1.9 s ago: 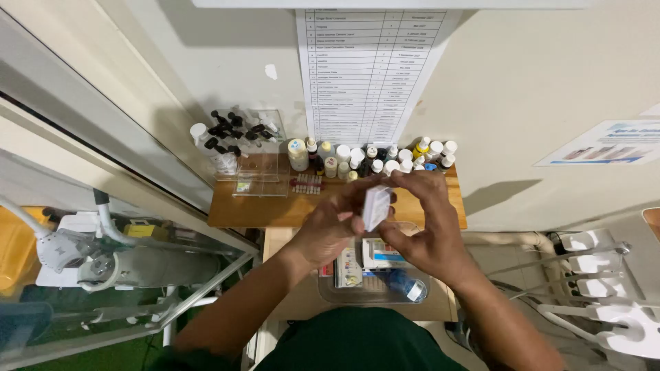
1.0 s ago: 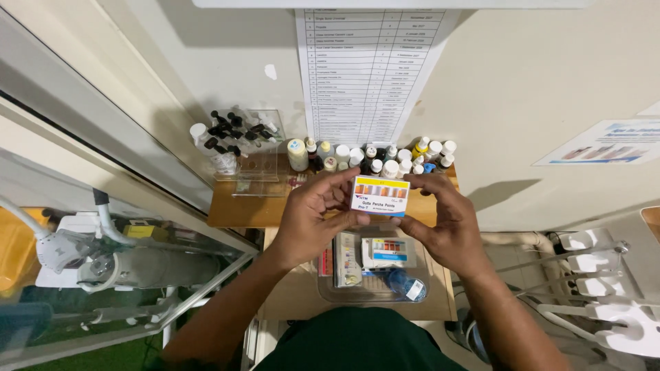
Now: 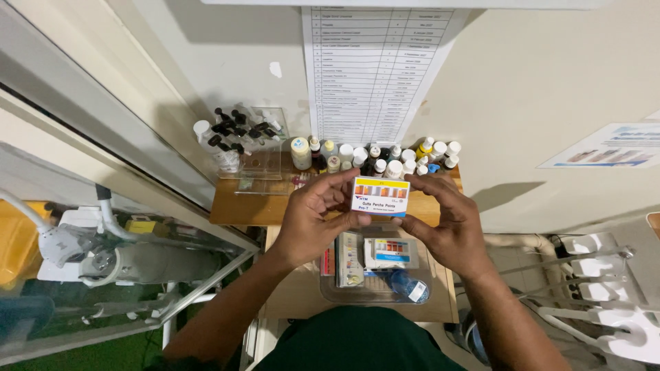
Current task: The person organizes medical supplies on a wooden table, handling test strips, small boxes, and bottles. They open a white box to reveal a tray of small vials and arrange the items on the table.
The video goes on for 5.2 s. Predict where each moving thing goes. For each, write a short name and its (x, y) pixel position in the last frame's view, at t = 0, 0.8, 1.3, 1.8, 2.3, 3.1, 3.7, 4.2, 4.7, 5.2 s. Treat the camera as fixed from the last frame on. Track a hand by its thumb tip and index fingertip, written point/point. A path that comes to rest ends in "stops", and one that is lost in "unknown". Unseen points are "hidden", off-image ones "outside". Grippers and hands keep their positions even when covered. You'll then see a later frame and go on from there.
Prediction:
white gutta percha box with yellow stripe: (379, 196) (272, 201) (260, 187) (277, 196) (267, 181) (259, 157) (251, 154) (250, 149) (249, 152) (248, 158)
left hand: (367, 219)/(361, 170) (269, 212)/(264, 205) (257, 194)/(253, 189) (271, 206)/(267, 199) (260, 188)/(256, 183) (253, 165)/(255, 160) (246, 160)/(239, 163) (250, 159)/(248, 161) (259, 165)/(264, 166) (252, 200)/(229, 178)
right hand: (399, 222)/(410, 183) (365, 232)/(368, 202) (377, 234)/(382, 207) (376, 235)/(381, 213) (334, 220)/(332, 197) (271, 171)/(274, 160) (264, 165)/(261, 152) (263, 159)/(260, 143) (255, 155)/(254, 145) (261, 160)/(263, 151)

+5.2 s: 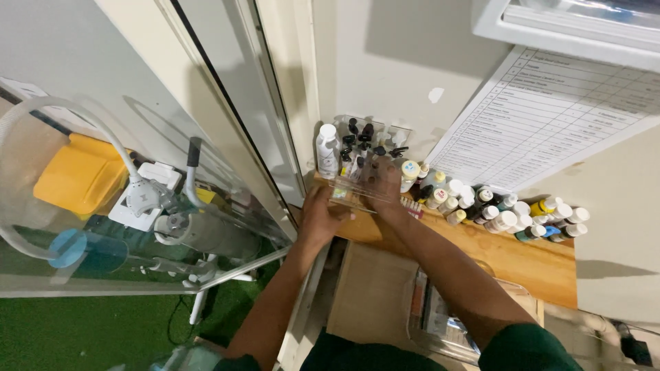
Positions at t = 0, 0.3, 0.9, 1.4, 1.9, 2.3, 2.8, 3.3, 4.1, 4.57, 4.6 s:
white gutta percha box with blue stripe: (482, 314) (482, 314) (482, 314) (482, 314) (488, 316) (485, 311) (552, 247) (548, 232) (547, 236) (547, 243) (547, 244)
left hand: (354, 216)/(337, 186) (348, 207)/(337, 186) (348, 206)/(337, 187) (369, 220)/(354, 197) (466, 258)/(466, 247) (489, 281)/(486, 267) (552, 271)/(564, 226) (548, 258)/(561, 213) (547, 261)/(560, 216) (552, 274)/(560, 233) (553, 274)/(560, 234)
right hand: (366, 174)/(372, 166) (363, 185)/(361, 171) (361, 191)/(365, 174) (424, 232)/(404, 215) (504, 321)/(503, 303) (517, 342)/(512, 310) (581, 284)/(609, 249) (589, 275)/(623, 239) (587, 277)/(619, 241) (590, 282)/(615, 251) (589, 282)/(615, 252)

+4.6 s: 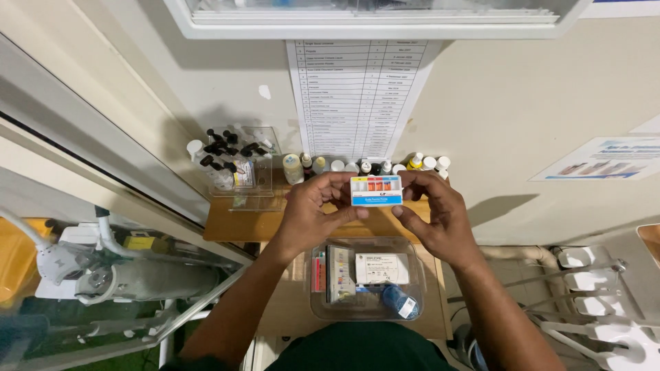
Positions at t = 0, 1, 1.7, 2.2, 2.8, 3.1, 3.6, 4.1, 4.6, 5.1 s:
white gutta percha box with blue stripe: (376, 191) (379, 221) (382, 219) (372, 221) (372, 224) (380, 219) (379, 214) (383, 211) (379, 206) (373, 201)
left hand: (365, 213)/(361, 179) (364, 246)/(360, 204) (368, 243)/(364, 201) (388, 246)/(393, 203) (385, 248)/(389, 213) (363, 241)/(365, 201) (368, 234)/(367, 193) (375, 230)/(371, 191) (370, 220)/(365, 189) (366, 210)/(359, 192)
right hand: (394, 210)/(398, 180) (397, 244)/(403, 211) (392, 244)/(399, 205) (358, 243)/(372, 193) (359, 241)/(380, 186) (389, 242)/(422, 178) (387, 242)/(399, 191) (384, 235)/(386, 200) (381, 226)/(382, 196) (394, 213)/(382, 199)

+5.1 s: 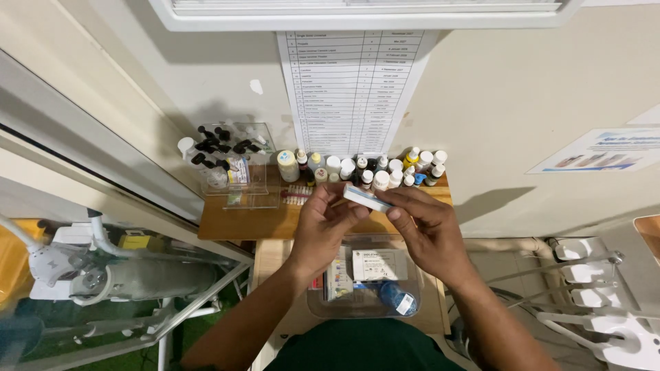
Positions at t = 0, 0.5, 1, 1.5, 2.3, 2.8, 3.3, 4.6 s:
left hand: (362, 208)/(354, 189) (366, 217)/(354, 189) (369, 217)/(359, 185) (371, 219)/(361, 185) (351, 201)/(342, 182) (339, 190)/(338, 179) (337, 187)/(355, 183) (361, 208)/(336, 189)
right hand: (390, 211)/(378, 197) (380, 219)/(376, 201) (377, 215)/(376, 198) (379, 215)/(380, 200) (377, 215)/(380, 196) (377, 210)/(379, 193) (381, 208)/(378, 195) (395, 211)/(382, 193)

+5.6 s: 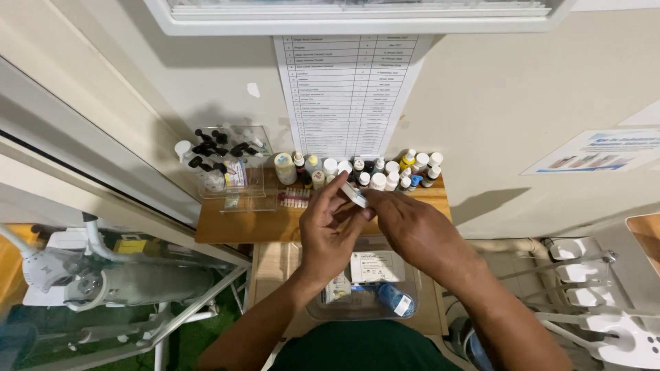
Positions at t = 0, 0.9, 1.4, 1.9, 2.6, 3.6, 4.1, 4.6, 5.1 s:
white gutta percha box with blue stripe: (355, 196) (358, 198) (355, 199) (360, 202) (322, 228) (271, 198) (246, 175) (241, 172) (238, 177)
left hand: (366, 213)/(348, 172) (366, 218)/(347, 174) (366, 222)/(344, 177) (349, 219)/(341, 179) (312, 238)/(311, 223) (265, 210)/(269, 211) (235, 200)/(235, 198) (240, 202)/(224, 189) (243, 203)/(217, 178)
right hand: (383, 217)/(371, 192) (373, 218)/(367, 196) (369, 220)/(364, 200) (369, 225)/(377, 185) (333, 249)/(332, 216) (271, 203)/(273, 204) (253, 179)/(250, 179) (246, 174)/(244, 166) (244, 177)/(244, 173)

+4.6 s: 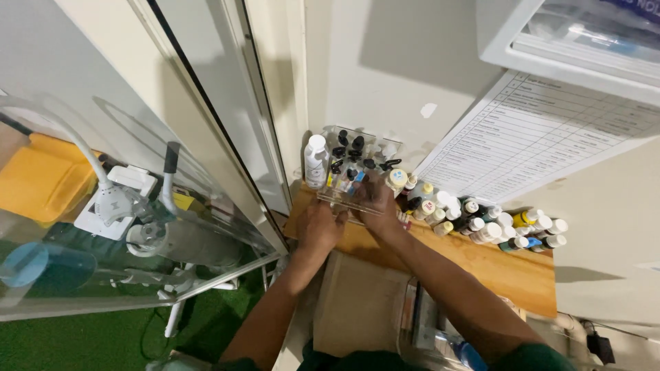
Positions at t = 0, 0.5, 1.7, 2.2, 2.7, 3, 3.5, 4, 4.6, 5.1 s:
white gutta percha box with blue stripe: (355, 182) (342, 183) stops
flat clear case of colored dental files: (425, 322) (425, 322) (425, 322) (425, 322) (425, 322) (425, 322) (419, 328) (421, 332) (432, 330) (451, 278)
left hand: (345, 213)/(331, 193) (350, 217)/(331, 183) (348, 218)/(330, 180) (351, 216)/(330, 189) (353, 222)/(339, 212) (353, 222)/(338, 209) (350, 221)/(333, 207) (352, 223)/(334, 211) (358, 223)/(342, 218) (441, 276)/(442, 274)
right hand: (360, 187)/(360, 178) (349, 186)/(351, 182) (348, 191)/(353, 189) (383, 210)/(372, 197) (434, 264)/(424, 253) (450, 319)/(444, 311) (450, 330)/(416, 323) (451, 328)/(422, 326) (461, 333)/(449, 324) (491, 290)/(486, 270)

